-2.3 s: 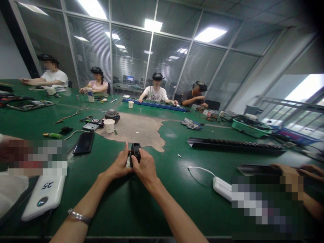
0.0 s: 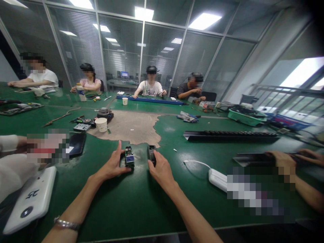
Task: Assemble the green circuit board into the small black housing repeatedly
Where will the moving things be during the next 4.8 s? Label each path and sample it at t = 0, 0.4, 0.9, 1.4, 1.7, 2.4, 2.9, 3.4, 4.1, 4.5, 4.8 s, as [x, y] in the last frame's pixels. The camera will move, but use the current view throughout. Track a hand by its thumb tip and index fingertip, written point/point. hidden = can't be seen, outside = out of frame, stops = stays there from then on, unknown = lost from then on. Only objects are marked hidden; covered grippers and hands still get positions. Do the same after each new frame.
small black housing: [152, 155] [135, 149] [126, 149] [124, 154] [125, 154] [139, 146] [149, 154] [150, 154] [138, 148] [124, 151] [124, 155]
green circuit board: [129, 157] [128, 159] [121, 159] [120, 161] [120, 161] [128, 157] [129, 156] [129, 155] [128, 155] [120, 159] hidden
right hand: [152, 161]/[153, 151] [139, 151]/[140, 143] [128, 150]/[131, 141] [122, 159]/[127, 150] [125, 161]/[128, 155] [137, 151]/[141, 144] [147, 160]/[152, 151] [154, 155]/[160, 144] [139, 152]/[143, 141] [124, 155]/[125, 148] [124, 160]/[129, 147]

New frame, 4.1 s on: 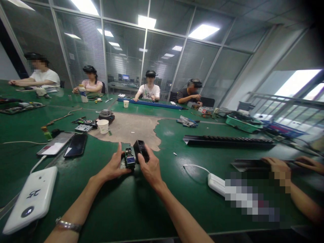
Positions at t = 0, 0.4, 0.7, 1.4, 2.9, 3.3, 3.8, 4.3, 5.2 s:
small black housing: [141, 151] [127, 153] [126, 157] [127, 157] [147, 156] [148, 155] [135, 151] [128, 157] [143, 145]
green circuit board: [130, 157] [122, 160] hidden hidden [131, 157] stops
right hand: [142, 154]/[145, 143] [126, 156]/[127, 149] [126, 162]/[131, 149] [126, 162]/[130, 151] [145, 165]/[150, 151] [147, 163]/[150, 150] [134, 158]/[138, 145] [126, 166]/[130, 152] [142, 153]/[147, 141]

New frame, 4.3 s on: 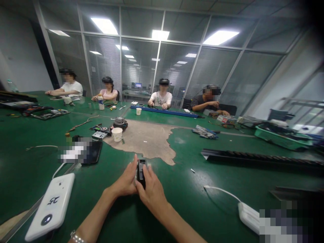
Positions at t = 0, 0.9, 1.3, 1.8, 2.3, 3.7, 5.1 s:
small black housing: [141, 171] [158, 160] [162, 170] [163, 170] [161, 166] [145, 166] [158, 170]
right hand: [139, 182]/[143, 165] [157, 169]/[163, 156] [160, 179]/[165, 165] [160, 180]/[169, 164] [160, 175]/[164, 161] [144, 175]/[150, 159] [158, 178]/[162, 164]

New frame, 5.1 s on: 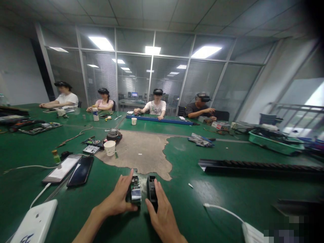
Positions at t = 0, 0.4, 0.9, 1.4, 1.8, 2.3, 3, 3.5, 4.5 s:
small black housing: [152, 190] [140, 178] [136, 184] [134, 186] [133, 186] [151, 179] [155, 186] [142, 181] [133, 186]
left hand: [135, 208]/[133, 171] [136, 208]/[127, 169] stops
right hand: [151, 200]/[156, 182] [140, 188]/[143, 173] [135, 194]/[139, 179] [128, 199]/[136, 183] [132, 201]/[137, 180] [149, 190]/[155, 173] [154, 198]/[160, 180] [141, 191]/[145, 174] [130, 197]/[134, 183]

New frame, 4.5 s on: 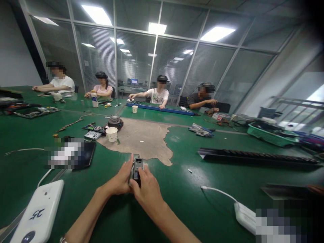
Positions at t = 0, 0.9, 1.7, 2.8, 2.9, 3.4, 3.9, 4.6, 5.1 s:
small black housing: [138, 170] [159, 168] [159, 172] [138, 167] [137, 170] [137, 170] [158, 165] [167, 174] [149, 164]
right hand: [135, 180]/[138, 167] [157, 177]/[161, 163] [156, 181]/[161, 165] [135, 178]/[139, 162] [134, 181]/[138, 165] [135, 181]/[139, 163] [155, 173]/[161, 159] [164, 181]/[171, 166] [148, 174]/[152, 158]

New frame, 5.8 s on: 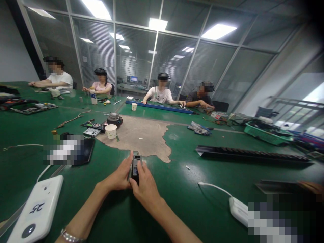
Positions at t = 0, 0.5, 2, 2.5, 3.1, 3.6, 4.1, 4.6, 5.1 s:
small black housing: [136, 167] [137, 164] [158, 166] [137, 165] [137, 168] [155, 164] [164, 174] [163, 173] [142, 164]
right hand: [134, 180]/[138, 161] [135, 175]/[138, 158] [157, 174]/[161, 160] [134, 175]/[139, 159] [132, 180]/[141, 162] [153, 174]/[158, 159] [159, 182]/[167, 167] [160, 181]/[164, 166] [142, 170]/[144, 157]

